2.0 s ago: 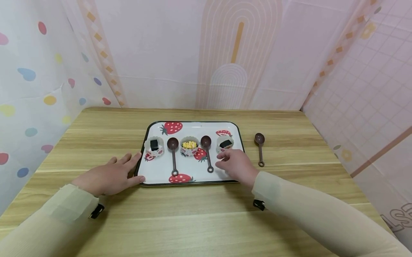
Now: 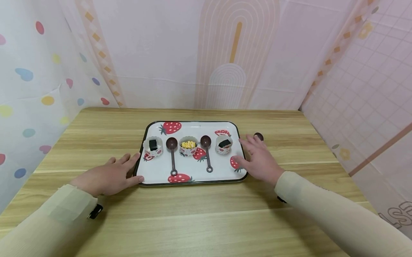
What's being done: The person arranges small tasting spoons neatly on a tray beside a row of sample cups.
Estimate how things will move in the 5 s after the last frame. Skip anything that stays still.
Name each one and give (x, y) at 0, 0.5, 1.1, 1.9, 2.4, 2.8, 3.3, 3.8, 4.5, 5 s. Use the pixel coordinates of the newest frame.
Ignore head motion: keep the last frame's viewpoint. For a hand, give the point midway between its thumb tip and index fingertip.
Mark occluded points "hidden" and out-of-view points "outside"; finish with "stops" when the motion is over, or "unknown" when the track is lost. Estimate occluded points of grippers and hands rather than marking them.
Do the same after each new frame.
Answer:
brown plastic tasting spoon: (259, 138) (259, 138) (259, 138) (259, 138) (259, 138) (259, 147) stops
right hand: (227, 148) (231, 148) (238, 150) (247, 154) (247, 157) (248, 162) stops

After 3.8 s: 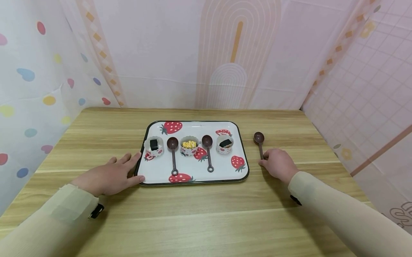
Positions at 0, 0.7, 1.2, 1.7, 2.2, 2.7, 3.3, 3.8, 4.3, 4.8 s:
brown plastic tasting spoon: (260, 146) (260, 146) (258, 146) (256, 143) (254, 137) (251, 136) (244, 139) (241, 145) (242, 146) (239, 148)
right hand: (250, 163) (251, 163) (251, 163) (251, 162) (248, 156) (243, 156) (237, 161) (234, 165) stops

